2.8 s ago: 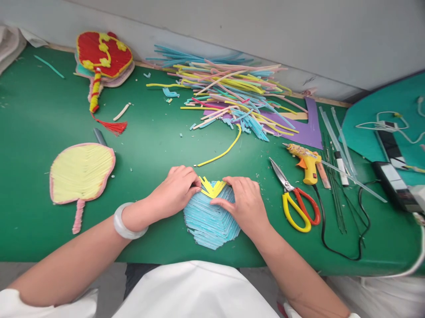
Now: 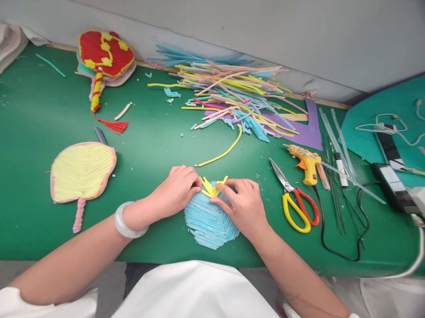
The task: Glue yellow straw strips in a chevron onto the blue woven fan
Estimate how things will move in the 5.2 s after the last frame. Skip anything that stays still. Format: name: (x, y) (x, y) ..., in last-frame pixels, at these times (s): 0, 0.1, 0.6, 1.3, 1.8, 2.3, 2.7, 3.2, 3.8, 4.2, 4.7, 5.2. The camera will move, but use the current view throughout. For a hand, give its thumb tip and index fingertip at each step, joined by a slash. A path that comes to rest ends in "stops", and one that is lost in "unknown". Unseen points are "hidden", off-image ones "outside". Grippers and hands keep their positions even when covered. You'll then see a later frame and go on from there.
left hand: (200, 187)/(199, 190) (200, 187)/(198, 190) (200, 187)/(199, 190) (200, 186)/(199, 188) (201, 185)/(199, 187) (200, 183)/(208, 181) (199, 184)/(211, 184) (200, 186)/(210, 184) (200, 187)/(209, 185) (199, 187)/(210, 185) (199, 187)/(210, 185) (201, 185)/(211, 180)
right hand: (211, 198)/(216, 187) (213, 196)/(216, 187) (217, 193)/(216, 187) (217, 193)/(216, 188) (217, 193)/(216, 188) (217, 193)/(216, 187) (217, 193)/(216, 187) (217, 193)/(216, 187) (217, 193)/(216, 188) (226, 187)/(222, 181) (215, 197)/(212, 190) (214, 195)/(212, 192)

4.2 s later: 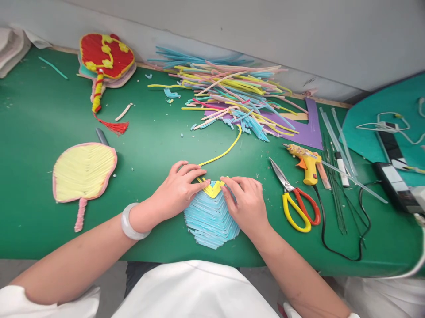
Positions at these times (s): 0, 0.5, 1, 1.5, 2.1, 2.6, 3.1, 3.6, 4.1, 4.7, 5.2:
left hand: (199, 186)/(210, 185) (199, 186)/(210, 184) (201, 184)/(210, 179) (195, 203)/(203, 188) (201, 207)/(206, 192) (208, 206)/(207, 189) (210, 206)/(207, 189) (205, 203)/(206, 185) (212, 208)/(210, 188) stops
right hand: (225, 187)/(221, 180) (214, 196)/(212, 189) (213, 195)/(212, 192) (214, 195)/(213, 192) (214, 194)/(212, 192) (214, 194)/(212, 193) (214, 195)/(212, 193) (214, 194)/(212, 193) (214, 194)/(212, 194) (239, 182)/(235, 179) (230, 183)/(227, 182)

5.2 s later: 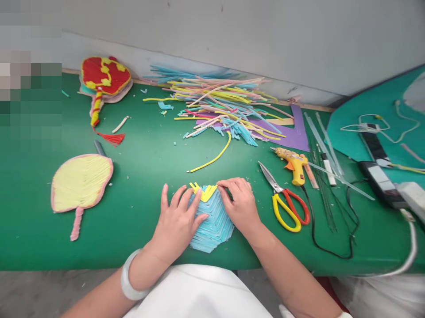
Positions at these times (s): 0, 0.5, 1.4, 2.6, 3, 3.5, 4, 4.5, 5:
blue woven fan with yellow strips: (208, 219) (207, 220) (204, 215) (199, 211) stops
yellow hot glue gun: (295, 163) (300, 161) (313, 159) (239, 185) stops
left hand: (205, 212)/(201, 193) (204, 211)/(201, 192) (218, 254)/(222, 234) (215, 239)/(213, 211) (215, 236)/(214, 211) (215, 234)/(214, 212) (215, 235)/(214, 212) (216, 232)/(214, 210) (217, 235)/(213, 217)

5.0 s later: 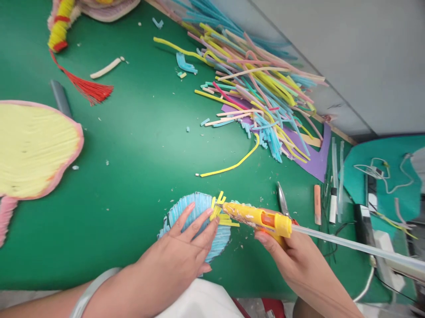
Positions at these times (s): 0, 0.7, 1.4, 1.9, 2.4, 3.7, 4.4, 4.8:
yellow hot glue gun: (261, 219) (259, 218) (279, 216) (287, 182) (295, 177) stops
right hand: (257, 230)/(251, 224) (257, 229)/(251, 235) (274, 229)/(264, 226) (291, 182)/(282, 197) (308, 175)/(303, 191) (221, 193)/(214, 198) stops

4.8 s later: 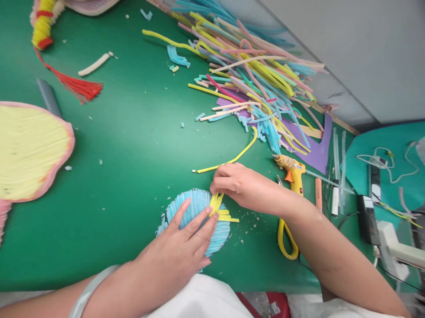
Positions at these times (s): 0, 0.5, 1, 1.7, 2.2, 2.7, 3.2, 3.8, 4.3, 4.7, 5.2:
blue woven fan with yellow strips: (195, 223) (195, 224) (196, 223) (195, 224) (196, 226) (195, 226) (195, 229) (198, 230) (200, 233) stops

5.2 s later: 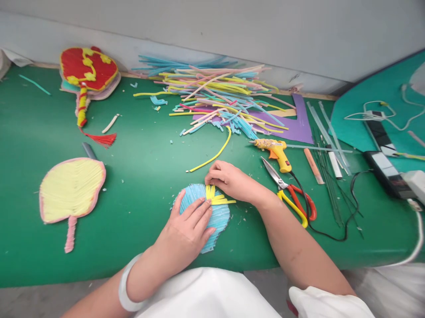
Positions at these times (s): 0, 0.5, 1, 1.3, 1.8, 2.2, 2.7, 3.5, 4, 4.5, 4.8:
left hand: (214, 226)/(216, 212) (214, 227)/(216, 210) (214, 227)/(215, 210) (214, 228)/(215, 211) (195, 221)/(195, 204) (194, 220)/(195, 214) (188, 188)/(192, 185) (185, 187)/(191, 189) (183, 187)/(191, 190) (187, 186)/(190, 190) (189, 186)/(190, 189)
right hand: (209, 180)/(205, 186) (211, 180)/(203, 183) (211, 178)/(205, 181) (219, 191)/(214, 188) (215, 205)/(213, 191) (208, 196)/(204, 188) (206, 194)/(202, 189) stops

